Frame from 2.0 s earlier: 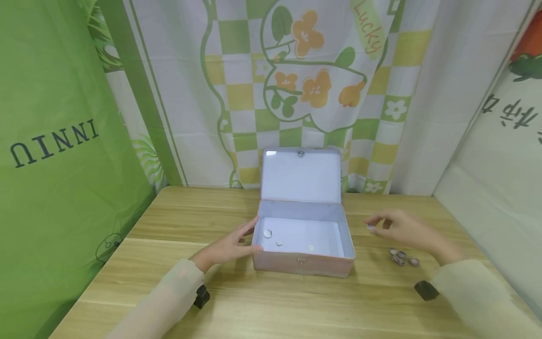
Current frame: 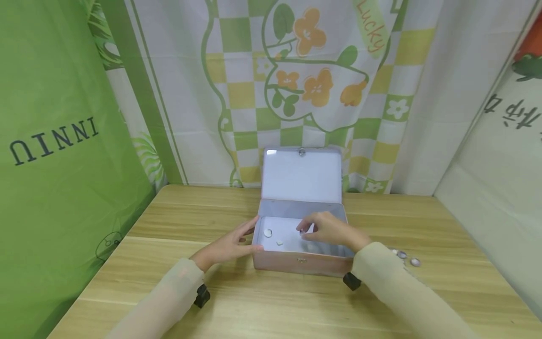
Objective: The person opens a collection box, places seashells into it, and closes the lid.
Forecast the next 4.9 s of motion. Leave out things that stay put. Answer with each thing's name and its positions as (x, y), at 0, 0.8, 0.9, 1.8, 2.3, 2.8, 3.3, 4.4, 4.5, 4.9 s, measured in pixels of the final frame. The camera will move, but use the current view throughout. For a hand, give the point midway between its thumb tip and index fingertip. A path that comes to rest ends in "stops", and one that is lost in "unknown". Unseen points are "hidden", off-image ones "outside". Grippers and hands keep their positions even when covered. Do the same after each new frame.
small white seashell: (302, 232) (291, 239) stops
dark purple seashell: (397, 258) (397, 258) (397, 258) (397, 258) (397, 258) (397, 258) (397, 258) (396, 239) (395, 236) (382, 231)
right hand: (303, 233) (311, 229) (314, 228) (362, 223) (386, 234) (393, 252) (392, 257) (394, 238) (393, 236) (382, 230)

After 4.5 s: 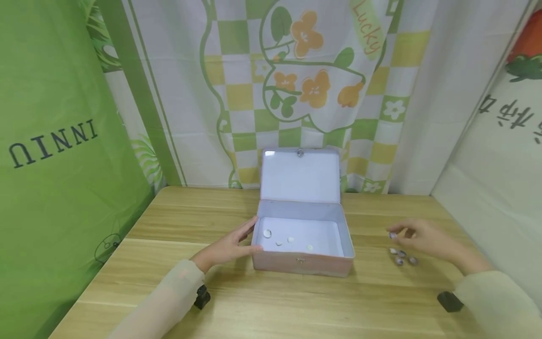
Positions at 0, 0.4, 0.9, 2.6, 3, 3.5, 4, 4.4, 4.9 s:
dark purple seashell: (393, 235) (380, 230) (350, 225) (304, 248) stops
right hand: (391, 235) (380, 229) (349, 224) (306, 234) (307, 232) (319, 228) (346, 227) (367, 232) (385, 245)

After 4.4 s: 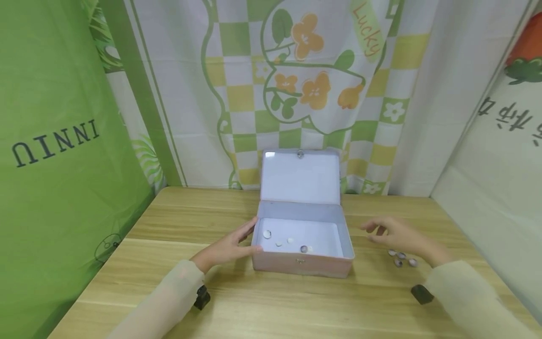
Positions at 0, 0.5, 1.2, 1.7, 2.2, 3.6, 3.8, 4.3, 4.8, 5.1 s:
white dark-rimmed seashell: (392, 252) (392, 252) (392, 251) (391, 250) (394, 240) (350, 222) (340, 221) (325, 226) (318, 229) (318, 230)
right hand: (367, 233) (385, 247) (390, 250) (389, 249) (392, 238) (351, 220) (342, 222) (326, 226) (321, 230) (320, 230)

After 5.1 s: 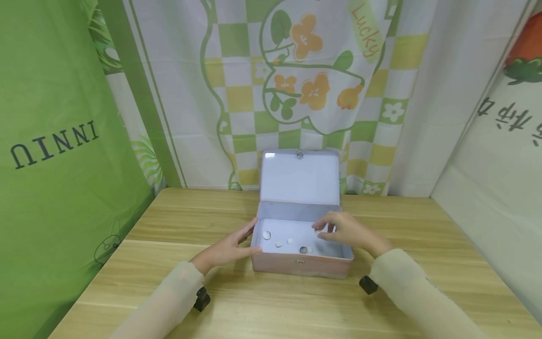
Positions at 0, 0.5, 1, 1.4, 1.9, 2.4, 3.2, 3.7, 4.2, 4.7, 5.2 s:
white dark-rimmed seashell: (318, 231) (303, 234) stops
gray-purple seashell: (401, 255) (401, 255) (401, 255) (401, 255) (401, 255) (401, 255) (401, 256) (401, 256) (401, 251) (400, 239) (382, 230)
right hand: (320, 231) (320, 231) (329, 228) (347, 225) (376, 232) (396, 245) (398, 255) (398, 255) (398, 249) (397, 238) (381, 230)

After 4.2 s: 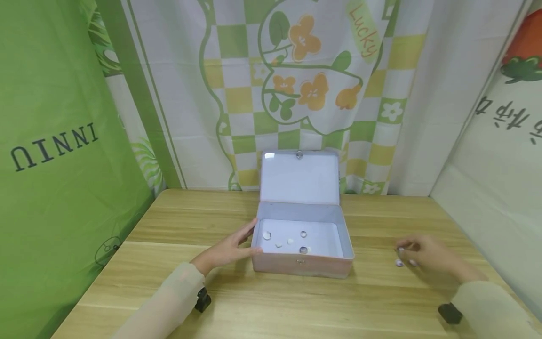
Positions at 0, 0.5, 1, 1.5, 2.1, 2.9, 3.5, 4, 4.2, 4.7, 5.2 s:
gray-purple seashell: (401, 250) (399, 238) (382, 229) (355, 224) (327, 226) (319, 231) (308, 225) stops
right hand: (398, 248) (397, 237) (381, 229) (355, 224) (328, 227) (320, 229) (322, 229) (336, 227) (348, 227) (379, 234) (399, 248)

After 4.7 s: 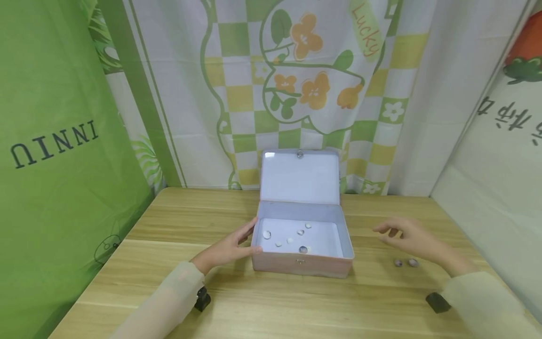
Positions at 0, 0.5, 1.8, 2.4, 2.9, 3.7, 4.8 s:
round pinkish seashell: (412, 262) (412, 262) (412, 259) (404, 243) (383, 232) (338, 225) (318, 251)
right hand: (379, 234) (399, 248) (408, 259) (399, 242) (380, 233) (338, 227) (320, 230)

